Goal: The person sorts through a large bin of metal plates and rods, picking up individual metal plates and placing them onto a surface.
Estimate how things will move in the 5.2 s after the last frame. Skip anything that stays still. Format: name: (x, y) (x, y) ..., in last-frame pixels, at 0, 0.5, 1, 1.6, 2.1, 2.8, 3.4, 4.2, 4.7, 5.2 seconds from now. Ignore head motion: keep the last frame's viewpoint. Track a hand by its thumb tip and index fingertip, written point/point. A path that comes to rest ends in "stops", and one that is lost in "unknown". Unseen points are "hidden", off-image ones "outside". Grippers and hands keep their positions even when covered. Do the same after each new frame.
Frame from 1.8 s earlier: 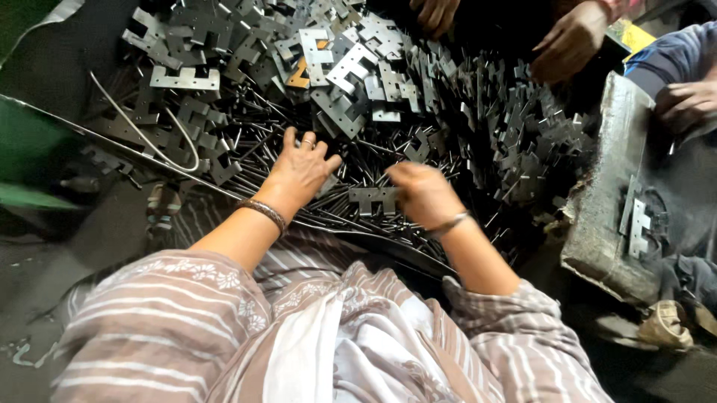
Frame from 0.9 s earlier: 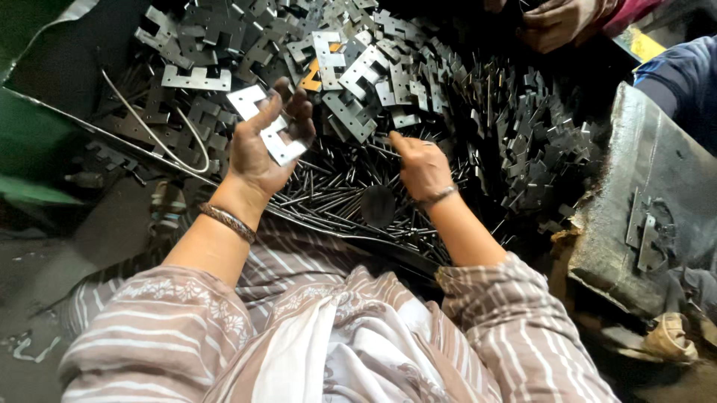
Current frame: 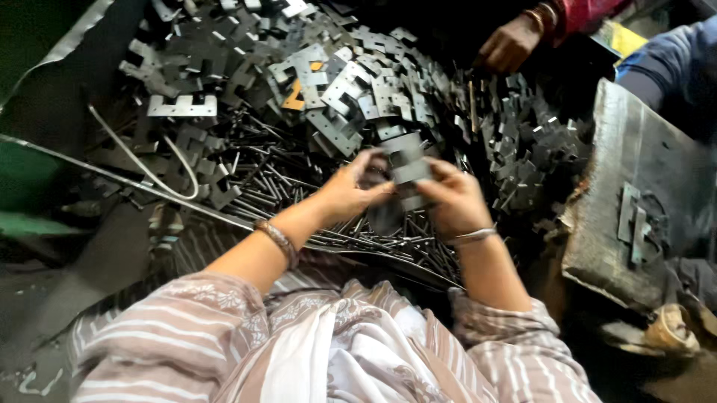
shiny notched hinge plate: (381, 190) (703, 237) hidden hidden hidden hidden hidden hidden hidden hidden
dark steel hinge plate: (408, 170) (704, 237) hidden hidden hidden hidden hidden hidden hidden hidden
grey steel hinge plate: hidden (364, 152) (338, 176) (342, 200) (344, 204) (327, 184) (305, 159) (338, 165) (676, 186) (628, 213)
dark steel hinge plate: hidden hidden hidden hidden hidden (422, 156) (443, 175) (348, 176) (676, 186) (628, 213)
grey steel hinge plate: (333, 131) (333, 131) (333, 131) (333, 131) (333, 131) (333, 131) (333, 131) (333, 131) (337, 125) (316, 141)
left hand: (389, 185)/(381, 153) (342, 165)/(348, 144) (324, 183)/(325, 179) (328, 202)/(324, 202) (328, 207)/(328, 208) (326, 222)/(331, 217) (322, 173)/(321, 162) (360, 160)/(364, 164) (333, 156)/(341, 145) (294, 119)/(307, 119)
right hand: (422, 182)/(416, 158) (689, 254)/outside (633, 229)/(636, 230) (401, 191)/(417, 152) (428, 121)/(424, 91) (433, 164)/(435, 146) (443, 178)/(437, 146) (361, 196)/(358, 167) (650, 217)/(690, 186) (408, 148)/(430, 101)

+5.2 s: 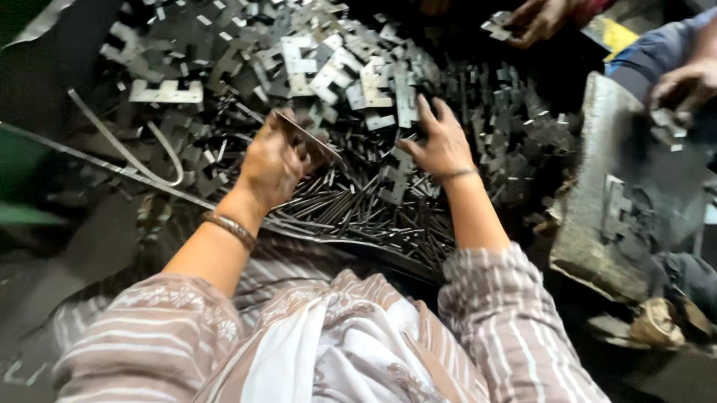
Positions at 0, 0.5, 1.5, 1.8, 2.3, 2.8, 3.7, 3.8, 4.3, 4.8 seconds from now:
grey steel hinge plate: (307, 137) (312, 173) (383, 170) (561, 180) (466, 191) (618, 170) hidden hidden hidden hidden
dark steel hinge plate: hidden (404, 141) (400, 172) (569, 178) (483, 195) (625, 170) hidden hidden hidden hidden
grey steel hinge plate: hidden hidden hidden hidden (340, 186) (297, 189) (292, 173) (292, 163) (170, 130) (296, 188)
dark steel hinge plate: hidden hidden hidden hidden hidden hidden (324, 115) (324, 115) (319, 121) (330, 164)
left hand: (283, 115)/(297, 116) (293, 169)/(293, 170) (386, 173)/(389, 164) (325, 138)/(331, 129) (315, 203)/(329, 191) (294, 182)/(296, 163) (282, 165)/(282, 161) (282, 162)/(291, 164) (208, 150)/(185, 95) (267, 144)/(305, 153)
right hand: (400, 144)/(423, 97) (423, 168)/(409, 146) (414, 188)/(409, 166) (560, 193)/(571, 173) (492, 204)/(497, 183) (610, 193)/(610, 184) (387, 158)/(402, 131) (393, 157)/(398, 135) (324, 146)/(315, 129) (339, 184)/(334, 162)

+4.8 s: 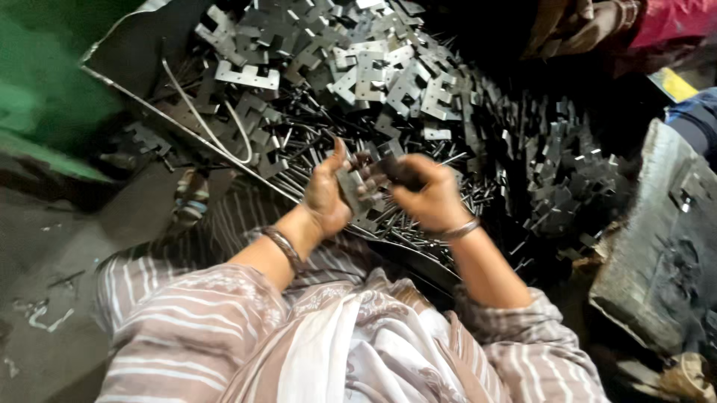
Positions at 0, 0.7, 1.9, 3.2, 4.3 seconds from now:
grey steel hinge plate: (356, 188) (716, 231) hidden hidden hidden
dark steel hinge plate: (397, 170) outside hidden hidden hidden
grey steel hinge plate: hidden (397, 121) (391, 140) (623, 189) (684, 245)
dark steel hinge plate: hidden hidden (471, 180) (627, 188) (684, 245)
left hand: (338, 142)/(369, 156) (382, 210)/(386, 170) (379, 135)/(394, 136) (394, 139)/(397, 123) (402, 122)/(388, 116)
right hand: (395, 190)/(393, 168) (691, 256)/outside (481, 200)/(480, 177) (620, 214)/(627, 196) (501, 184)/(498, 172)

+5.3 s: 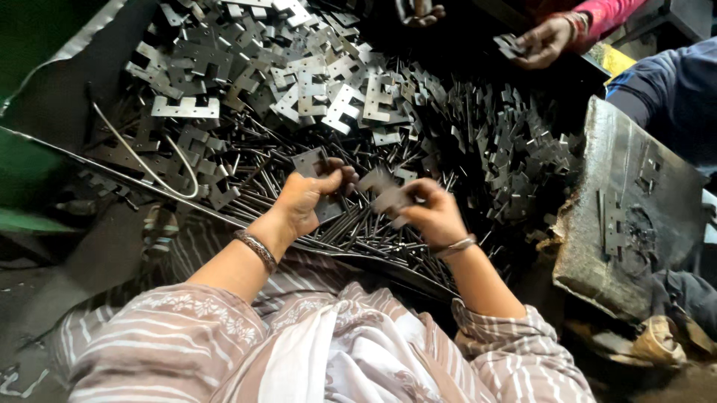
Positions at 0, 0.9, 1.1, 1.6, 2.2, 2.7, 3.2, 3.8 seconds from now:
grey steel hinge plate: (319, 182) (317, 193) (315, 194) (339, 212) (485, 171) (622, 215) (625, 235) (625, 235)
shiny notched hinge plate: (387, 195) (428, 190) (405, 188) (395, 203) (485, 171) (622, 215) (625, 235) (625, 235)
thin steel rod: hidden (335, 185) (332, 186) (355, 206) hidden hidden hidden hidden
shiny notched hinge plate: (343, 109) (343, 109) (343, 109) (343, 109) (343, 109) (355, 103) (324, 201) (285, 132)
left hand: (338, 173)/(338, 164) (338, 184)/(346, 165) (335, 184)/(343, 165) (356, 202)/(367, 185) (403, 176)/(394, 143) (334, 130)/(342, 123) (322, 181)/(323, 183) (292, 97)/(319, 80)
right hand: (403, 212)/(403, 190) (436, 183)/(430, 174) (420, 189)/(414, 174) (407, 210)/(384, 189) (496, 182)/(491, 161) (587, 217)/(602, 203) (406, 214)/(409, 177) (441, 178)/(439, 171)

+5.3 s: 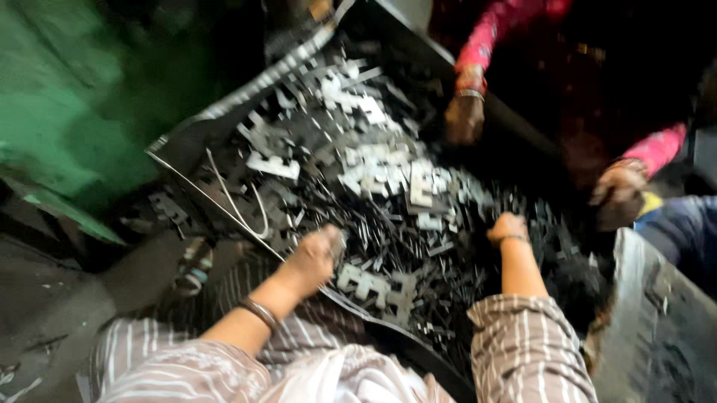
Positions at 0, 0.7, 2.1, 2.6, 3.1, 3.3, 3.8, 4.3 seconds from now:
grey steel hinge plate: (336, 246) (338, 257) (347, 249) (341, 231) (338, 247) (361, 267) (383, 277) (397, 266)
dull steel hinge plate: hidden hidden hidden (432, 263) (410, 254) stops
dark steel hinge plate: hidden hidden hidden hidden (462, 271) (440, 261) (404, 297) (400, 271)
left hand: (332, 247)/(338, 242) (335, 255)/(339, 248) (339, 255)/(341, 250) (340, 232)/(341, 232) (350, 238)/(359, 231) (367, 252)/(385, 248) (362, 243)/(380, 259) (378, 229)/(408, 250)
right hand: (488, 232)/(503, 222) (490, 226)/(512, 195) (469, 251)/(470, 217) (457, 272)/(462, 255) (483, 275)/(477, 269) (458, 276)/(454, 270) (399, 307)/(395, 281) (412, 295)/(385, 258)

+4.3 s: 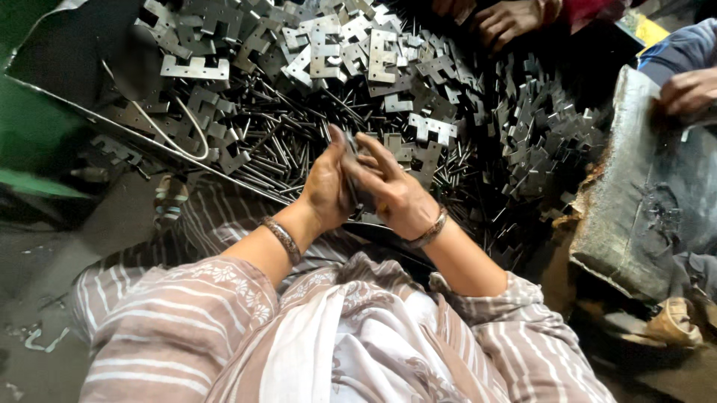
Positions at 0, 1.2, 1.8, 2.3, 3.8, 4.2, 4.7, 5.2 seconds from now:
grey steel hinge plate: (356, 174) (641, 222) hidden hidden hidden hidden hidden hidden
dark steel hinge plate: (361, 179) (641, 222) hidden hidden hidden hidden hidden hidden
grey steel hinge plate: hidden (321, 176) (248, 86) (303, 113) hidden hidden hidden hidden
dark steel hinge plate: hidden hidden (394, 188) (410, 192) (590, 167) (643, 187) (633, 213) (633, 213)
shiny notched hinge plate: (195, 68) (195, 68) (195, 68) (195, 68) (270, 151) (294, 162) (323, 176) (323, 176)
grey steel hinge plate: hidden hidden hidden hidden hidden hidden (336, 144) (321, 87)
left hand: (334, 130)/(375, 149) (323, 186)/(326, 165) (261, 59)/(272, 50) (322, 114)/(320, 111) (271, 157)/(270, 126) (339, 156)/(341, 154) (332, 133)/(333, 135) (341, 106)/(346, 82)
right hand: (384, 199)/(346, 164) (398, 170)/(388, 133) (428, 199)/(418, 181) (426, 197)/(429, 179) (595, 180)/(613, 163) (626, 200)/(645, 171) (396, 188)/(395, 152) (407, 225)/(394, 207)

